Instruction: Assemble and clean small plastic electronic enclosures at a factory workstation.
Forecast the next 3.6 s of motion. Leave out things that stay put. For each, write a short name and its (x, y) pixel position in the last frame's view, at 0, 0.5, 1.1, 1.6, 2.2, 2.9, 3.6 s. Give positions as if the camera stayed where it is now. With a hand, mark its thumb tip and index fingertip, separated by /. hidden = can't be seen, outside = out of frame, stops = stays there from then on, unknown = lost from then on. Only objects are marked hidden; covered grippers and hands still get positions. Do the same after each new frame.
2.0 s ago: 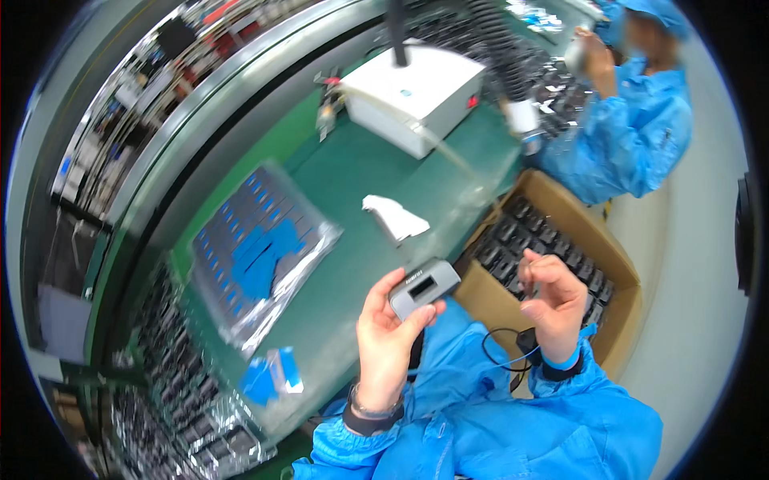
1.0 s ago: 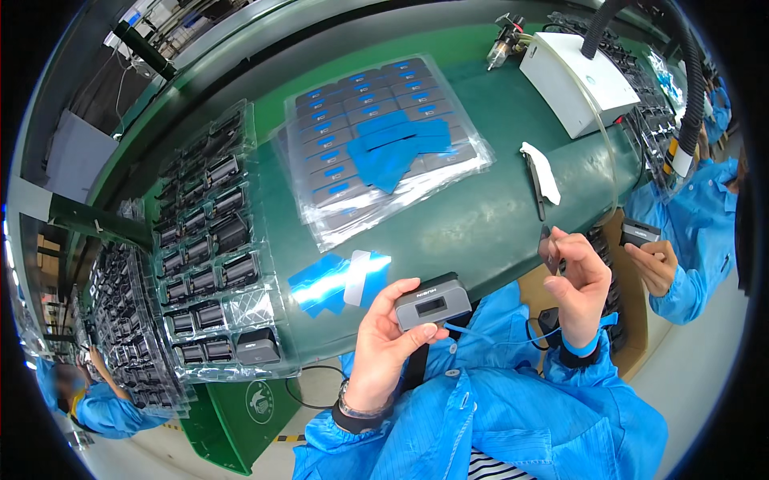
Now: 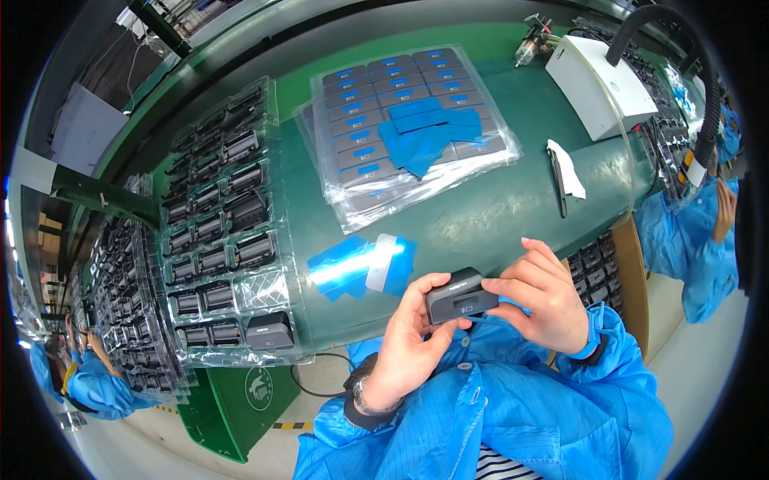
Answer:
grey plastic enclosure: (457, 290) (455, 292) (466, 293) (450, 287) (456, 283) (410, 317) (260, 292)
thin grey faceplate: (465, 305) (452, 304) (457, 308) (442, 299) (455, 291) (430, 322) (269, 303)
left hand: (457, 326)/(448, 275) (437, 309)/(439, 277) (459, 317)/(453, 283) (440, 302)/(434, 277) (443, 301)/(440, 276) (398, 343)/(389, 327) (246, 301)/(235, 303)
right hand: (497, 311)/(492, 285) (487, 314)/(479, 282) (486, 281)/(484, 289) (475, 287)/(469, 299) (457, 302)/(463, 289) (452, 316)/(433, 314) (452, 291)/(440, 260)

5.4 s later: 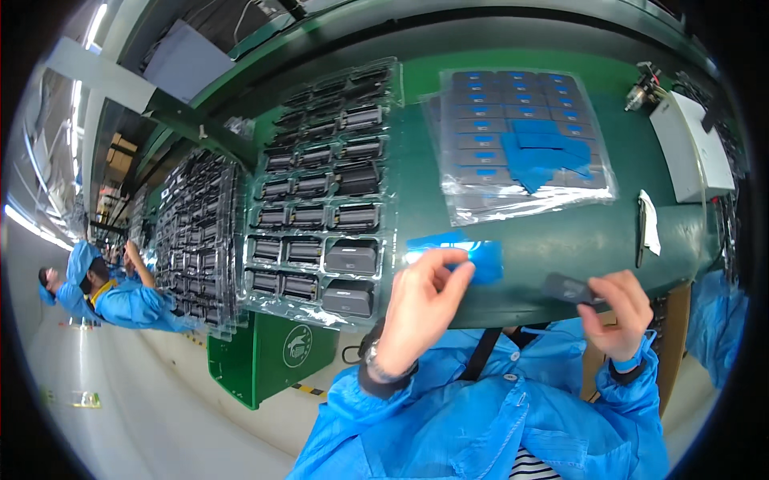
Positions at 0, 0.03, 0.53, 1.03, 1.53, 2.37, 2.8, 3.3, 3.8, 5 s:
grey plastic enclosure: (357, 216) (357, 216) (357, 216) (432, 244) (652, 293) (690, 287) (582, 295) (538, 290) (539, 290) (546, 304)
thin grey faceplate: (571, 290) (577, 285) (568, 308) (588, 333) (642, 387) (658, 394) (660, 363) (632, 330) (631, 325) (557, 316)
left hand: (472, 277)/(469, 266) (459, 262)/(453, 250) (355, 242)/(352, 224) (414, 248)/(406, 203) (654, 312)/(668, 258) (694, 301)/(699, 269) (578, 317)/(592, 273) (536, 311)/(539, 264) (536, 312)/(539, 265) (543, 332)/(547, 282)
right hand: (583, 311)/(592, 289) (592, 303)/(603, 280) (574, 324)/(587, 296) (588, 346)/(603, 314) (638, 393)/(659, 369) (650, 403)/(668, 381) (648, 378)/(661, 349) (623, 347)/(637, 314) (623, 343)/(636, 311) (575, 334)/(583, 308)

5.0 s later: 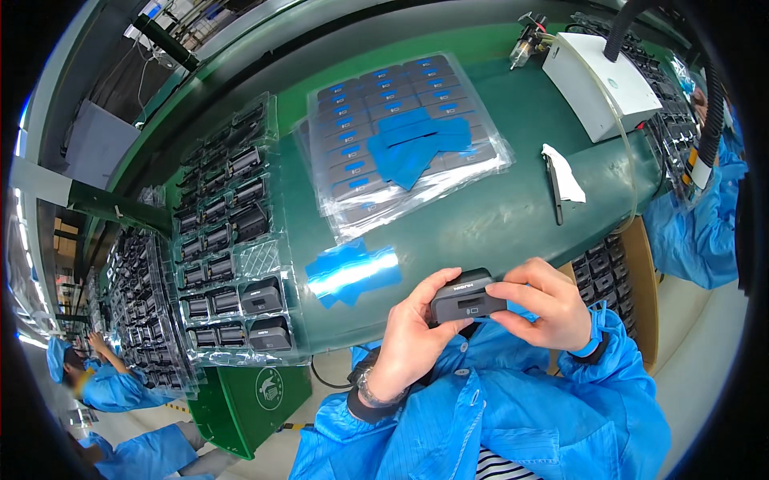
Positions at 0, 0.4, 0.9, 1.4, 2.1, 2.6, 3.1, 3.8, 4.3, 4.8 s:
grey plastic enclosure: (464, 293) (461, 293) (462, 298) (451, 298) (445, 296) (460, 297) (422, 305) (414, 308) (423, 311) (426, 309)
thin grey faceplate: (470, 306) (464, 303) (467, 305) (465, 304) (456, 301) (465, 314) (418, 322) (416, 323) (421, 325) (422, 320)
left hand: (468, 322)/(458, 272) (467, 319)/(453, 269) (454, 317)/(455, 273) (446, 315)/(448, 272) (448, 323)/(449, 276) (445, 319)/(447, 273) (401, 337)/(393, 292) (419, 331)/(405, 293) (425, 334)/(410, 296) (392, 319)/(407, 292)
right hand: (501, 317)/(496, 291) (497, 313)/(491, 287) (497, 314)/(493, 287) (490, 312)/(483, 279) (481, 279)/(483, 298) (494, 293)/(492, 302) (441, 300)/(443, 312) (445, 319)/(438, 320) (446, 302)/(442, 316) (445, 313)/(445, 312)

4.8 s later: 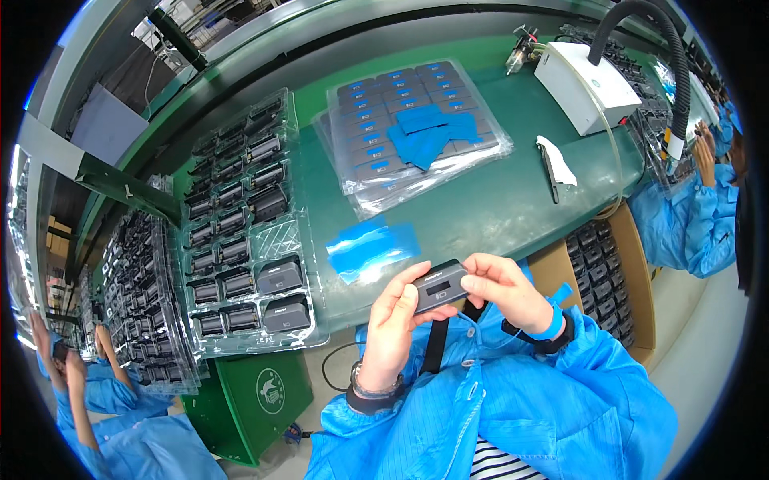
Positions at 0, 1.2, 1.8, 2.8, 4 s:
grey plastic enclosure: (440, 286) (423, 284) (444, 281) (271, 230) (271, 230)
left hand: (414, 287)/(425, 266) (439, 297)/(422, 262) (429, 302)/(413, 264) (261, 260)/(248, 251) (440, 254)/(434, 232)
right hand: (462, 282)/(461, 282) (455, 287)/(442, 272) (473, 282)/(457, 282) (454, 229)/(446, 208) (469, 242)/(443, 198)

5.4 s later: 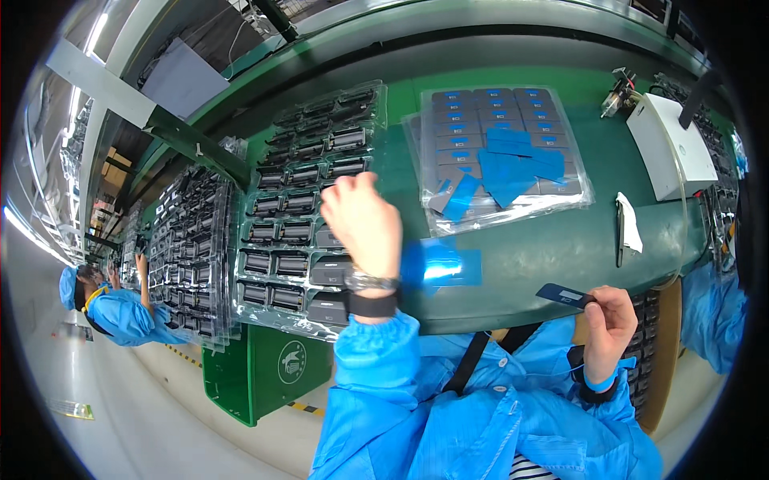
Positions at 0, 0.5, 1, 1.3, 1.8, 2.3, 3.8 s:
grey plastic enclosure: (347, 168) (347, 168) (345, 173) (348, 173) (363, 167) (583, 288) (698, 283)
thin grey faceplate: (565, 295) (551, 302) (562, 309) (565, 308) (570, 311) (626, 269) (697, 344)
left hand: (375, 195)/(371, 180) (349, 195)/(335, 193) (352, 186)/(340, 186) (353, 182)/(343, 187) (346, 165)/(349, 169) (548, 260)/(569, 256) (690, 296)/(700, 263)
right hand: (586, 307)/(592, 296) (576, 310)/(581, 298) (586, 317)/(592, 305) (589, 316)/(594, 304) (594, 317)/(600, 305) (642, 273)/(640, 259) (697, 359)/(704, 346)

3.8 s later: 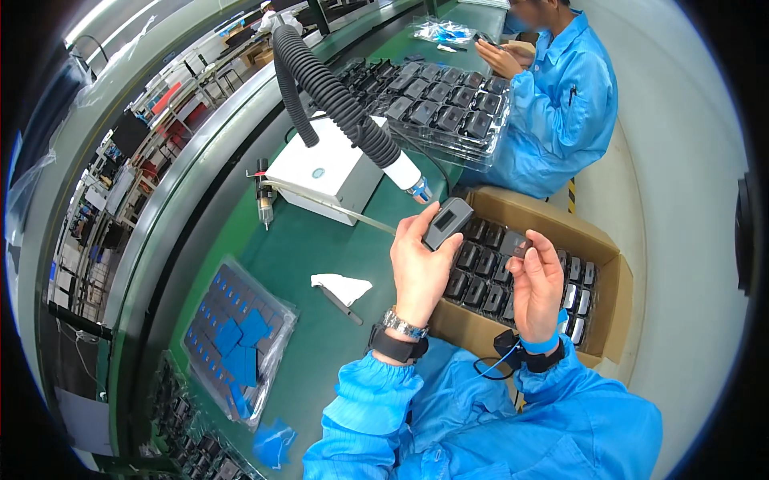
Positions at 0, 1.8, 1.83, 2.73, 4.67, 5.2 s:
grey plastic enclosure: (447, 223) (311, 433) (312, 433) (305, 429) (299, 441) (310, 429)
thin grey faceplate: (517, 245) (334, 397) (333, 405) (316, 428) (303, 466) (311, 457)
black tweezers: (340, 304) (340, 304) (340, 304) (340, 304) (340, 284) (355, 277)
left hand: (456, 238)/(433, 206) (342, 439)/(308, 417) (343, 439)/(309, 416) (335, 431)/(300, 415) (336, 452)/(290, 428) (355, 448)/(306, 417)
right hand: (534, 250)/(530, 230) (347, 390)/(332, 368) (345, 396)/(329, 377) (337, 434)/(315, 413) (349, 289)/(342, 280) (354, 288)/(351, 277)

